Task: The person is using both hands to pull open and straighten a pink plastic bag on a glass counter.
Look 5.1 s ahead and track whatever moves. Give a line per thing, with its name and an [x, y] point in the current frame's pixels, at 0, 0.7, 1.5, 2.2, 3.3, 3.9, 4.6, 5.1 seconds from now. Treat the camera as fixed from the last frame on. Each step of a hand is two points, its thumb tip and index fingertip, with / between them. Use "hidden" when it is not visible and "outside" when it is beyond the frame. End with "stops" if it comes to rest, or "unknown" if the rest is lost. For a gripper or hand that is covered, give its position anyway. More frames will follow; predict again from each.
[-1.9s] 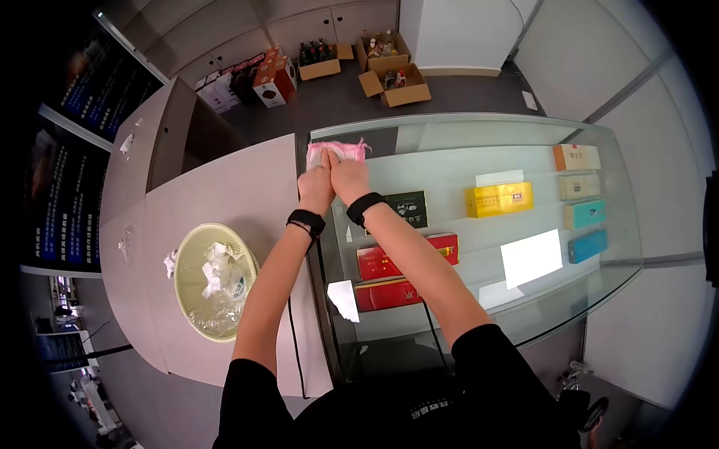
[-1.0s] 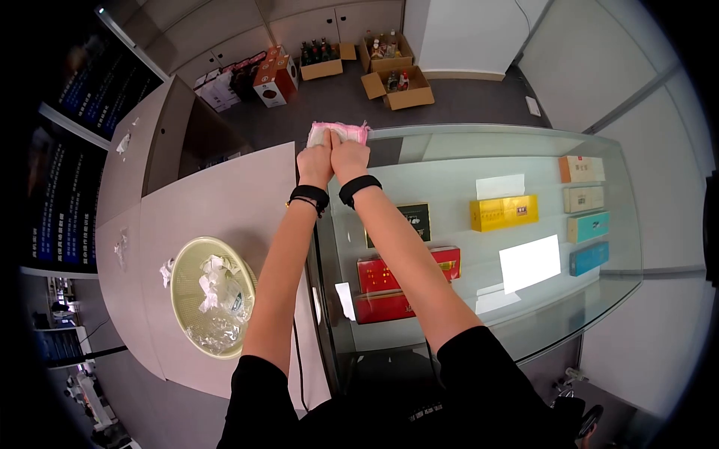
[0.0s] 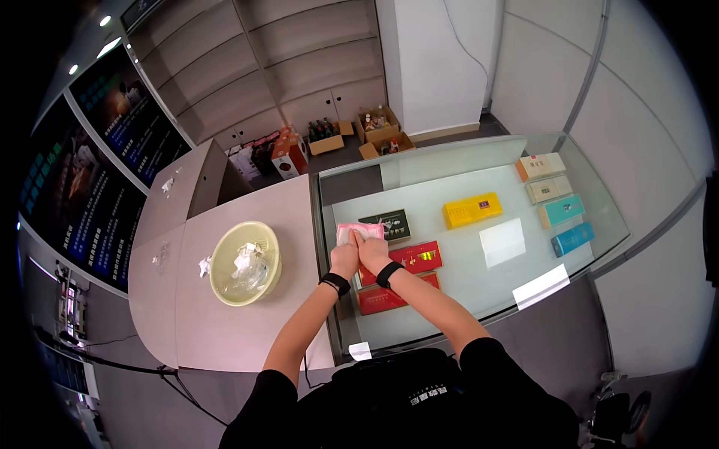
pink and white cloth: [359, 232] [380, 294] [383, 307] [383, 291] [381, 261] [371, 202] [358, 167] [363, 186]
left hand: [353, 250]/[349, 227] [373, 313]/[369, 289] [376, 327]/[373, 302] [377, 309]/[372, 285] [377, 281]/[372, 255] [368, 219]/[360, 193] [354, 178]/[350, 161] [357, 199]/[352, 182]
right hand: [360, 240]/[357, 227] [384, 307]/[379, 289] [392, 322]/[384, 303] [388, 308]/[382, 287] [385, 275]/[381, 256] [372, 212]/[370, 197] [359, 170]/[358, 166] [364, 195]/[360, 181]

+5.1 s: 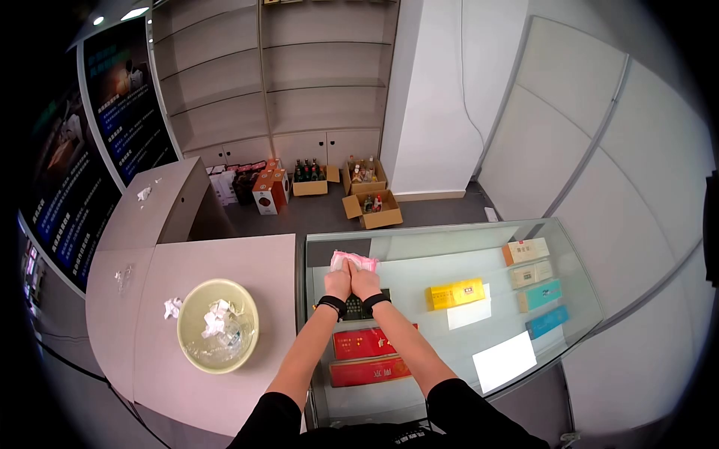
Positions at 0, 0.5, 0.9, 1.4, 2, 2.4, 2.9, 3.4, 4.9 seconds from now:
pink and white cloth: [354, 262] [370, 345] [386, 399] [395, 408] [406, 377] [408, 363] [409, 363] [407, 342] [400, 299]
left hand: [346, 274]/[343, 255] [359, 362]/[358, 337] [373, 416]/[374, 395] [385, 423]/[386, 403] [398, 391]/[396, 371] [405, 378]/[398, 355] [399, 378]/[399, 353] [396, 358]/[397, 333] [395, 315]/[392, 289]
right hand: [353, 272]/[352, 255] [372, 358]/[368, 340] [388, 418]/[386, 399] [398, 424]/[395, 407] [411, 392]/[408, 375] [412, 378]/[409, 359] [411, 377]/[408, 357] [410, 355]/[407, 338] [401, 311]/[399, 292]

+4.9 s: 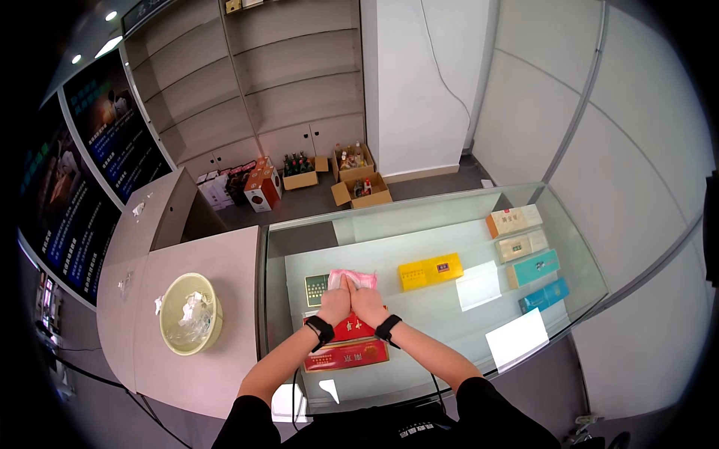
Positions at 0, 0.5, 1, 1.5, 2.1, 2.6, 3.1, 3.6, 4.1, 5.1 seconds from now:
pink and white cloth: [352, 281] [350, 275] [349, 243] [347, 226] [360, 263] [371, 266] [374, 229] [379, 247] [386, 271] [393, 298]
left hand: [348, 297]/[341, 270] [344, 294]/[341, 268] [345, 258]/[339, 233] [341, 241]/[336, 220] [351, 282]/[349, 257] [363, 283]/[361, 258] [370, 241]/[365, 222] [371, 261]/[369, 238] [379, 286]/[376, 261] [385, 315]/[384, 289]
right hand: [354, 293]/[350, 273] [351, 286]/[348, 269] [348, 247]/[347, 237] [344, 226]/[344, 230] [360, 275]/[357, 259] [372, 277]/[370, 259] [374, 236]/[373, 223] [380, 256]/[378, 241] [387, 283]/[385, 264] [394, 309]/[392, 291]

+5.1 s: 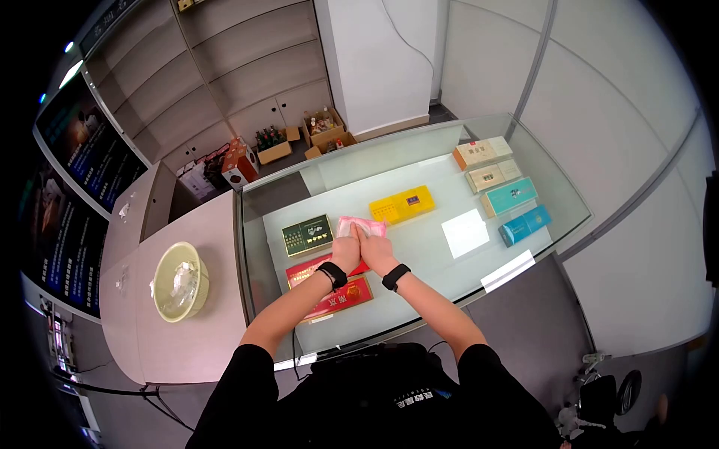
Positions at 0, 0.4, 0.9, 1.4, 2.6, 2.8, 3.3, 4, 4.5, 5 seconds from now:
pink and white cloth: [361, 228] [381, 272] [383, 262] [394, 305] [389, 243] [391, 236] [396, 232] [397, 225] [391, 201] [382, 181]
left hand: [356, 246]/[351, 219] [379, 291]/[373, 268] [383, 282]/[379, 272] [393, 331]/[387, 305] [395, 260]/[378, 238] [393, 253]/[378, 232] [393, 247]/[382, 227] [397, 244]/[386, 223] [389, 219]/[380, 198] [381, 198]/[372, 176]
right hand: [363, 239]/[359, 221] [391, 288]/[382, 267] [391, 276]/[382, 255] [405, 322]/[393, 301] [397, 251]/[386, 237] [396, 245]/[387, 232] [400, 242]/[391, 225] [403, 240]/[395, 219] [397, 216]/[389, 197] [387, 191]/[379, 176]

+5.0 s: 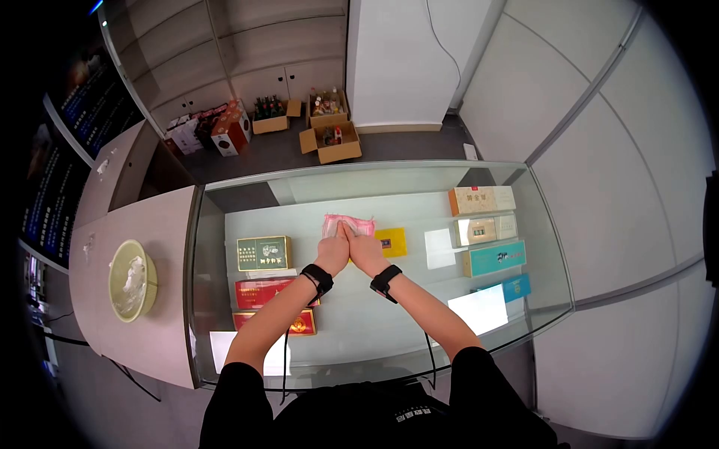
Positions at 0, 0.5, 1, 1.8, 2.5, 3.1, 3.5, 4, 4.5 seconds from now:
pink and white cloth: [348, 227] [351, 244] [350, 214] [350, 202] [351, 195] [355, 190] [379, 196] [381, 254] [383, 229]
left hand: [342, 246]/[338, 218] [343, 264]/[342, 237] [342, 229]/[340, 204] [341, 214]/[341, 194] [341, 208]/[340, 188] [348, 204]/[346, 181] [371, 210]/[371, 187] [373, 274]/[372, 247] [374, 243]/[374, 219]
right hand: [351, 240]/[347, 219] [356, 260]/[352, 237] [351, 226]/[349, 207] [349, 211]/[349, 193] [350, 204]/[349, 187] [357, 198]/[354, 184] [380, 207]/[380, 190] [386, 270]/[382, 247] [384, 242]/[383, 221]

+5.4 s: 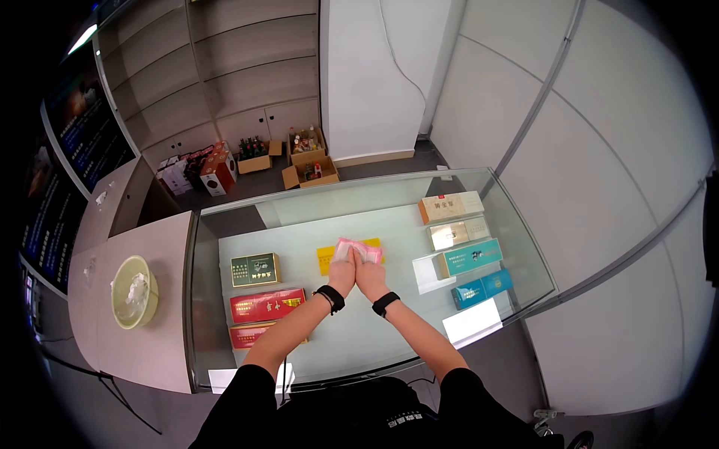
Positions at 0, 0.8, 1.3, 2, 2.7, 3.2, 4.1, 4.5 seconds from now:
pink and white cloth: [358, 250] [360, 253] [364, 289] [370, 305] [373, 320] [373, 321] [390, 310] [384, 299]
left hand: [352, 264]/[348, 244] [354, 264]/[351, 244] [359, 306]/[356, 282] [361, 324]/[360, 300] [365, 339]/[365, 316] [366, 341]/[366, 318] [381, 328]/[383, 303] [378, 318]/[374, 294]
right hand: [359, 264]/[358, 246] [361, 264]/[359, 247] [367, 305]/[364, 284] [374, 323]/[370, 301] [381, 337]/[374, 317] [381, 339]/[374, 318] [393, 324]/[391, 304] [388, 313]/[385, 294]

